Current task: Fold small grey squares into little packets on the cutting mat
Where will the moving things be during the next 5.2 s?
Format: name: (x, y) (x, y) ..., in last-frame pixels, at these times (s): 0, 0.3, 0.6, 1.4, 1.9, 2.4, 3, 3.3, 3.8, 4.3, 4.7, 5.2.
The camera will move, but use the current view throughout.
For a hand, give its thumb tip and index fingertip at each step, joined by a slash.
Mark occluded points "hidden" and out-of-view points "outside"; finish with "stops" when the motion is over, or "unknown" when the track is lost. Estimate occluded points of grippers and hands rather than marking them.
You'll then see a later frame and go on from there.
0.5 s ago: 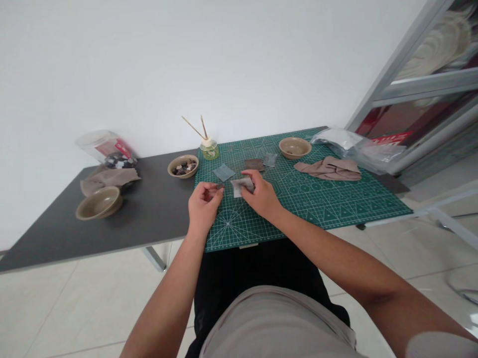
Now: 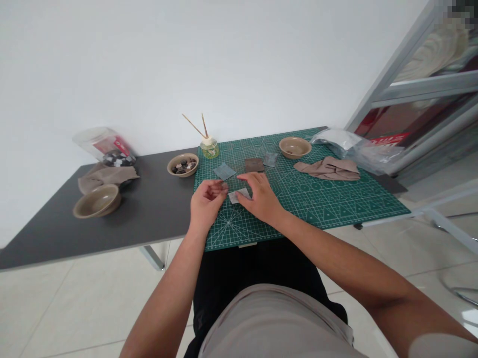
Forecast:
small grey square sheet: (238, 196) (238, 196) (238, 196) (235, 207) (232, 207) (231, 206) (232, 207) (231, 207) stops
small dark brown piece: (225, 183) (231, 193) (236, 192) (237, 197) (238, 198) (236, 200) (240, 199) (236, 202) (240, 198) (237, 201) stops
left hand: (227, 192)/(222, 184) (232, 199)/(232, 195) (234, 199)/(236, 192) (233, 207)/(234, 200) stops
right hand: (237, 195)/(235, 181) (230, 197)/(232, 192) (239, 192)/(238, 189) (237, 199)/(237, 196) (238, 206)/(238, 198) (236, 205)/(237, 202) (239, 204)/(240, 201) (236, 208)/(237, 204) (241, 203)/(240, 201) (238, 207)/(238, 205) stops

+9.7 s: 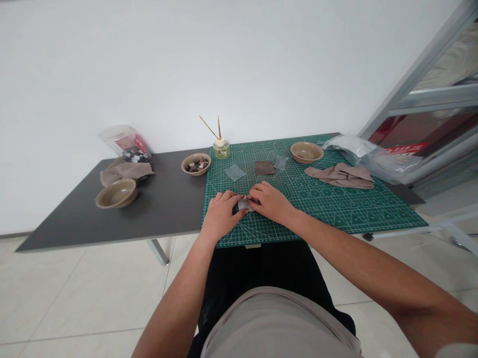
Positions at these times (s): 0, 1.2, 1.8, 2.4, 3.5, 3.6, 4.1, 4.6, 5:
small dark brown piece: (249, 199) (240, 203) (243, 203) (247, 204) (251, 202) (251, 201) (251, 202) (251, 200) (258, 184)
right hand: (250, 201)/(252, 203) (242, 207)/(242, 209) (245, 211)/(245, 211) (249, 210)/(251, 211) (253, 208)/(253, 208) (251, 205)/(252, 205) (253, 207)/(253, 207) (250, 204)/(253, 205) (258, 189)/(256, 182)

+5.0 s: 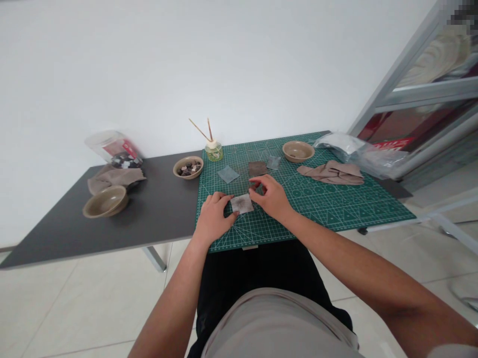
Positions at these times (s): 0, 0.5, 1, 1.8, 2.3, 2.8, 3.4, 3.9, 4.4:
small grey square sheet: (241, 204) (200, 179) (212, 181) stops
small dark brown piece: (251, 186) (254, 184) (252, 185) (228, 198) (226, 198) (225, 197) stops
pair of wooden chopsticks: (210, 130) (210, 130) (210, 130) (210, 130) (210, 130) (208, 129) (209, 128) (251, 156) (253, 178)
left hand: (237, 212)/(234, 198) (200, 187)/(202, 187) (214, 186)/(215, 186) (233, 200)/(226, 197) (230, 199)/(226, 201) (229, 202)/(226, 198) (224, 196)/(223, 193) stops
right hand: (251, 191)/(249, 184) (253, 188)/(252, 183) (251, 190)/(249, 184) (228, 181)/(229, 183) (196, 127)/(201, 130) (200, 118)/(207, 126) (202, 117)/(209, 125) (261, 137)/(260, 147) (267, 160)/(264, 171)

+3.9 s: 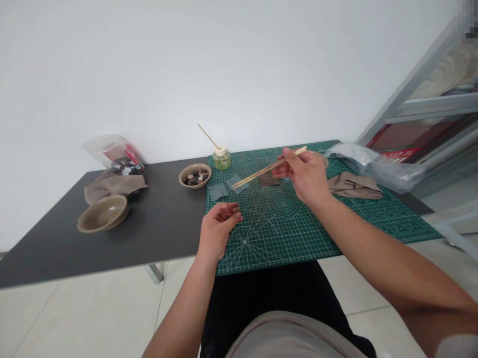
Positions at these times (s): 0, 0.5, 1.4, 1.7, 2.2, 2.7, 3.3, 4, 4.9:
pair of wooden chopsticks: (270, 168) (268, 190) (265, 196) (266, 195) (267, 196) (272, 154) (236, 132) (230, 132) (220, 124)
right hand: (283, 148)/(279, 158) (286, 172)/(280, 183) (279, 180)/(277, 187) (280, 179)/(278, 186) (280, 180)/(278, 187) (290, 136)/(286, 147) (236, 116)/(240, 127) (228, 117)/(232, 127) (210, 110)/(215, 113)

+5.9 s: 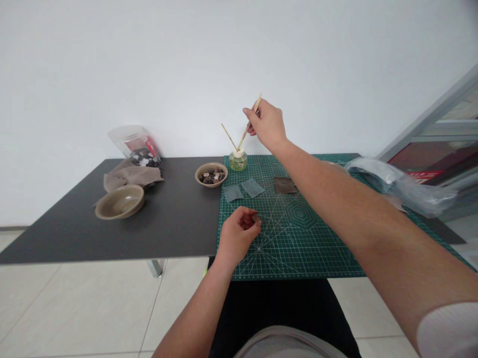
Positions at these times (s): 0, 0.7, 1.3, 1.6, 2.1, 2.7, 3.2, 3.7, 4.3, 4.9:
pair of wooden chopsticks: (249, 121) (243, 125) (246, 123) (250, 116) (248, 120) (250, 117) (255, 120) (244, 129) (246, 138) (254, 136)
right hand: (245, 107)/(248, 111) (231, 137)/(236, 143) (232, 135)/(234, 140) (236, 128)/(237, 133) (235, 135)/(238, 139) (237, 131)/(237, 137) (241, 132)/(241, 137) (235, 146)/(238, 149) (240, 130)/(243, 133) (261, 229)/(262, 219)

